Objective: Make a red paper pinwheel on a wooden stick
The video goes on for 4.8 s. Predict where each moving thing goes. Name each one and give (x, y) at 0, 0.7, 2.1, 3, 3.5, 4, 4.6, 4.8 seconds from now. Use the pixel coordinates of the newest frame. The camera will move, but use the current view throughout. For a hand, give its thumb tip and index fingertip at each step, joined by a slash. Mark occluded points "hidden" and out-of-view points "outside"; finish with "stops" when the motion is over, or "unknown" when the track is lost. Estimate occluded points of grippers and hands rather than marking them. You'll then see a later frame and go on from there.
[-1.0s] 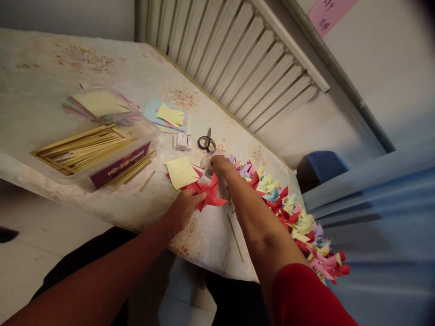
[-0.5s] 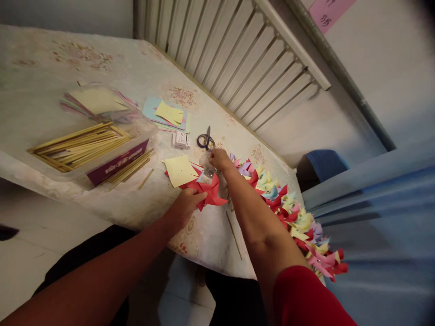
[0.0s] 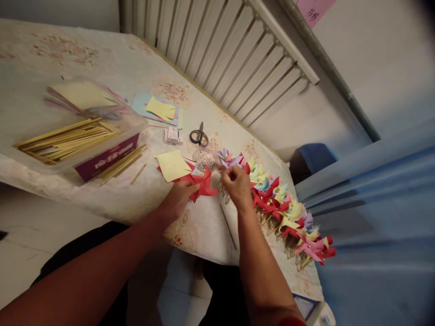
red paper pinwheel: (200, 185) (211, 189) (217, 190) (219, 194) stops
left hand: (204, 185)/(200, 189) (214, 189)/(211, 189) (218, 190)/(213, 193) (221, 198)/(214, 201) (221, 199)/(215, 203) (220, 199)/(220, 203) (217, 199)/(217, 204) (216, 199)/(216, 204)
right hand: (226, 174)/(224, 178) (214, 213)/(208, 213) (215, 215)/(213, 216) (224, 199)/(221, 203) stops

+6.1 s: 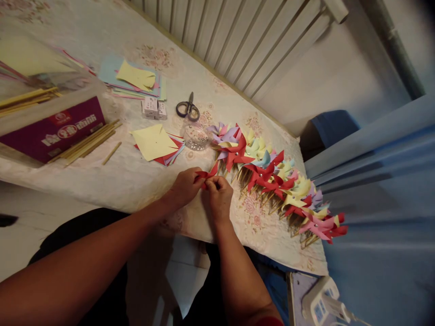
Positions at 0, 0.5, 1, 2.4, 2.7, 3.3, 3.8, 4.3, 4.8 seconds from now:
left hand: (203, 179)/(203, 183) (202, 178)/(203, 183) (203, 178)/(203, 183) (204, 177)/(204, 182) (204, 177)/(204, 181) (206, 177)/(206, 176) (207, 180)/(204, 181) (206, 180)/(203, 182) (210, 184)/(210, 182)
right hand: (209, 180)/(206, 185) (210, 180)/(206, 185) (210, 180)/(206, 186) (210, 180)/(207, 184) (208, 179)/(215, 174) (208, 179)/(210, 185) (207, 180)/(208, 184) (207, 181)/(206, 180) (209, 181)/(210, 183)

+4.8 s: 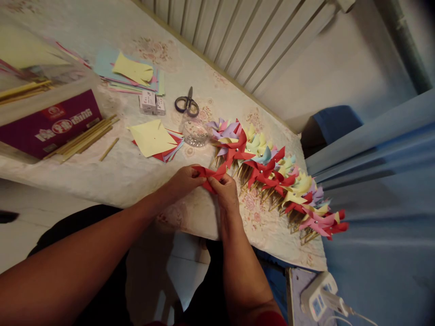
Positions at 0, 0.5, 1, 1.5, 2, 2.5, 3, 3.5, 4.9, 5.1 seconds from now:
red paper pinwheel: (211, 177) (207, 179) (168, 199) (125, 255) (126, 273) (130, 273) (129, 268) (131, 267) stops
thin wooden stick: hidden hidden (223, 201) (219, 202) (221, 207) (228, 209) stops
left hand: (209, 180)/(209, 178) (207, 178)/(207, 176) (174, 200)/(173, 194) (125, 260)/(128, 241) (129, 280)/(134, 259) (129, 279)/(137, 258) (129, 274)/(137, 255) (129, 273)/(138, 253) stops
right hand: (208, 177)/(209, 179) (216, 181)/(215, 179) (233, 208)/(232, 204) (228, 211)/(222, 207) (227, 215)/(223, 218) (232, 222)/(228, 220) (232, 223)/(228, 220) (231, 223)/(227, 220) (231, 225)/(229, 220) (230, 230)/(228, 220)

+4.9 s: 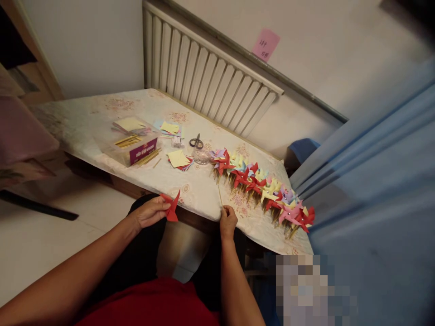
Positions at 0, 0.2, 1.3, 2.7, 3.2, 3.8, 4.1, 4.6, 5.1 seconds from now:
thin wooden stick: (221, 199) (220, 199) (220, 210) (222, 219) (224, 218) stops
right hand: (224, 210)/(223, 208) (222, 211)/(222, 207) (216, 215)/(216, 215) (221, 216)/(221, 211) (224, 214)/(223, 207) (225, 213)/(224, 207) (226, 212)/(224, 207) (228, 210)/(224, 210) (228, 210)/(225, 211)

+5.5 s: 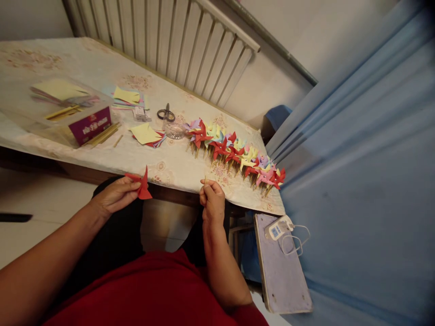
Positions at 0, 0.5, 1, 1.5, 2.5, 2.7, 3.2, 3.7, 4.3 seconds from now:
thin wooden stick: (205, 188) (205, 189) (205, 190) (206, 191) (205, 193) (205, 195) (204, 201) stops

